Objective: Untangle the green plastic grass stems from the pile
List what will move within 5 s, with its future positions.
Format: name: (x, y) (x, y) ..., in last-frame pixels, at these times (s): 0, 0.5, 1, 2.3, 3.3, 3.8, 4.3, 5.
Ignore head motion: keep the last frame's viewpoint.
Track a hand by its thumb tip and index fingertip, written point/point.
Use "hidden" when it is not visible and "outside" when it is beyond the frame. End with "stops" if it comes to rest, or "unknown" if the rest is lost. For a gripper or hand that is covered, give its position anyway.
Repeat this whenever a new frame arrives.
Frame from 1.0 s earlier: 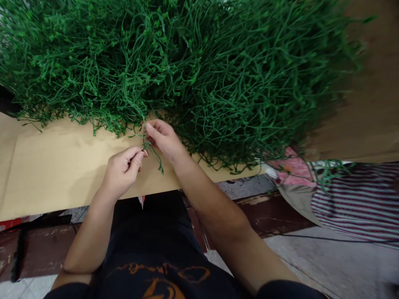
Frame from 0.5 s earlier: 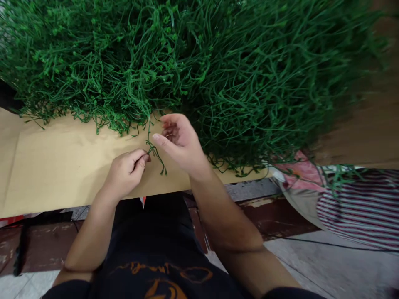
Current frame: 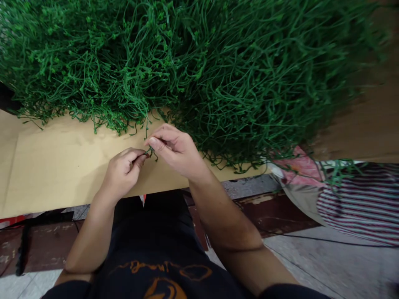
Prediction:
green plastic grass stem: (150, 150) (148, 152) (147, 151) (152, 154) (153, 152) (134, 138) (146, 141) (255, 59)
left hand: (144, 157)/(149, 159) (151, 157)/(148, 152) (144, 155)/(146, 161) (150, 158)/(151, 167) (151, 161)/(148, 175) (135, 149)/(140, 162) (145, 146)/(151, 156) (215, 93)/(216, 96)
right hand: (147, 143)/(145, 149) (147, 143)/(157, 153) (155, 138)/(153, 151) (153, 146)/(154, 151) (148, 126)/(154, 131) (167, 111)/(171, 116) (153, 141)/(149, 140) (137, 169)/(137, 170)

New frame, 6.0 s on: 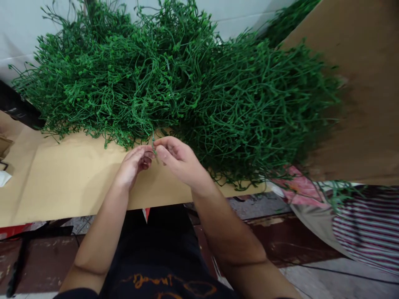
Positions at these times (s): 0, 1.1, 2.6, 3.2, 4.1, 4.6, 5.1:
tangled bunch of green plastic grass stems: (153, 137) (148, 140) (140, 166) (136, 161) (124, 167) stops
left hand: (146, 148)/(151, 148) (146, 189)/(150, 193) (128, 158)/(123, 162) (126, 161)/(120, 164) (122, 165)/(121, 161) (153, 179)/(157, 173) (152, 183)/(161, 173)
right hand: (154, 148)/(153, 150) (144, 146)/(142, 152) (149, 182)/(156, 169) (154, 156)/(157, 164) (180, 143)/(177, 168) (191, 144)/(177, 172) (189, 145)/(177, 172)

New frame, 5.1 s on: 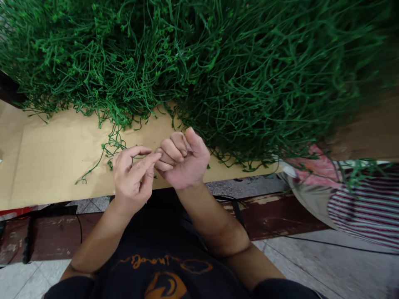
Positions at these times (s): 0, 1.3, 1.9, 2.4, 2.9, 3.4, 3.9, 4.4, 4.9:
left hand: (150, 166)/(162, 154) (153, 161)/(154, 153) (148, 155)/(151, 148) (147, 155)/(151, 149) (148, 154)/(151, 150) (151, 157)/(151, 150) (148, 155)/(151, 149) (149, 157)/(152, 152) (153, 158)/(152, 155)
right hand: (197, 118)/(180, 152) (181, 132)/(182, 158) (178, 129)/(181, 158) (177, 126)/(180, 159) stops

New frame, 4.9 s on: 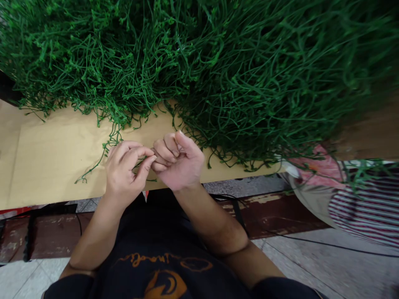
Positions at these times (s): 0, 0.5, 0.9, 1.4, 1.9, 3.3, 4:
tangled bunch of green plastic grass stems: (115, 145) (115, 145) (115, 145) (115, 145) (124, 158) (122, 145) (125, 137)
left hand: (152, 158)/(151, 155) (149, 155)/(147, 160) (144, 156)/(144, 155) (152, 162)/(154, 156) (119, 166)/(121, 161) (120, 130)/(125, 133) (123, 121)/(124, 119)
right hand: (175, 124)/(178, 155) (173, 129)/(178, 156) (179, 122)/(181, 154) (179, 124)/(179, 154) (136, 173)/(139, 160) (133, 152)/(138, 144) (130, 150)/(131, 151)

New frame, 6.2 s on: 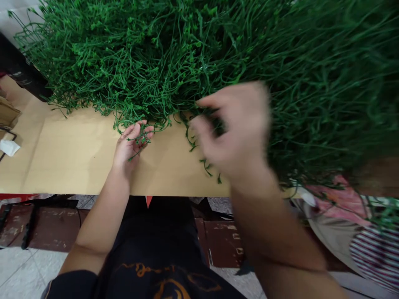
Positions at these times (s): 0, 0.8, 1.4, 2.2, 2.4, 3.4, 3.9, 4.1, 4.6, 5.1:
tangled bunch of green plastic grass stems: (142, 135) (130, 135) (141, 136) (137, 143) (140, 137) (147, 139) (151, 138) (151, 140) (148, 142) (139, 138)
green plastic grass stem: hidden hidden hidden (140, 158) (120, 195) hidden hidden hidden hidden hidden
green plastic grass stem: hidden hidden hidden hidden hidden hidden hidden hidden (155, 143) (116, 204)
left hand: (140, 123)/(144, 123) (131, 126)/(132, 127) (138, 126)/(140, 127) (137, 130)/(136, 132) (136, 127)/(136, 130) (148, 130)/(151, 133) (155, 131)/(156, 136) (154, 133)/(154, 138) (151, 131)/(153, 136) (143, 126)/(142, 133)
right hand: (171, 138)/(173, 120) (125, 219)/(133, 223) (148, 143)/(150, 132) (137, 171)/(142, 180) (126, 196)/(132, 199) unknown

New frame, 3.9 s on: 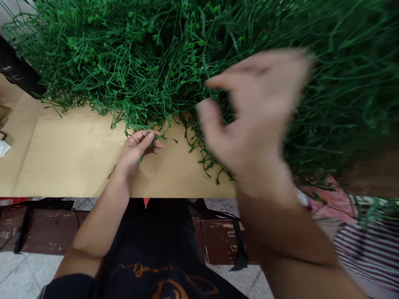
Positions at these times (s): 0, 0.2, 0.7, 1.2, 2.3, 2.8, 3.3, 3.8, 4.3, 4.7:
tangled bunch of green plastic grass stems: (152, 139) (151, 141) (148, 143) (139, 138) (142, 140) (149, 141) (149, 140) (148, 140) (151, 141) (146, 141)
green plastic grass stem: hidden hidden (156, 145) (117, 210) (150, 151) (271, 106) hidden hidden hidden hidden
left hand: (156, 132)/(157, 137) (154, 134)/(155, 139) (152, 132)/(154, 137) (143, 127)/(142, 134) (145, 132)/(145, 140) (160, 153)/(161, 160) (153, 154)/(157, 158) (145, 152)/(148, 155) (152, 149)/(147, 159) (142, 143)/(142, 153)

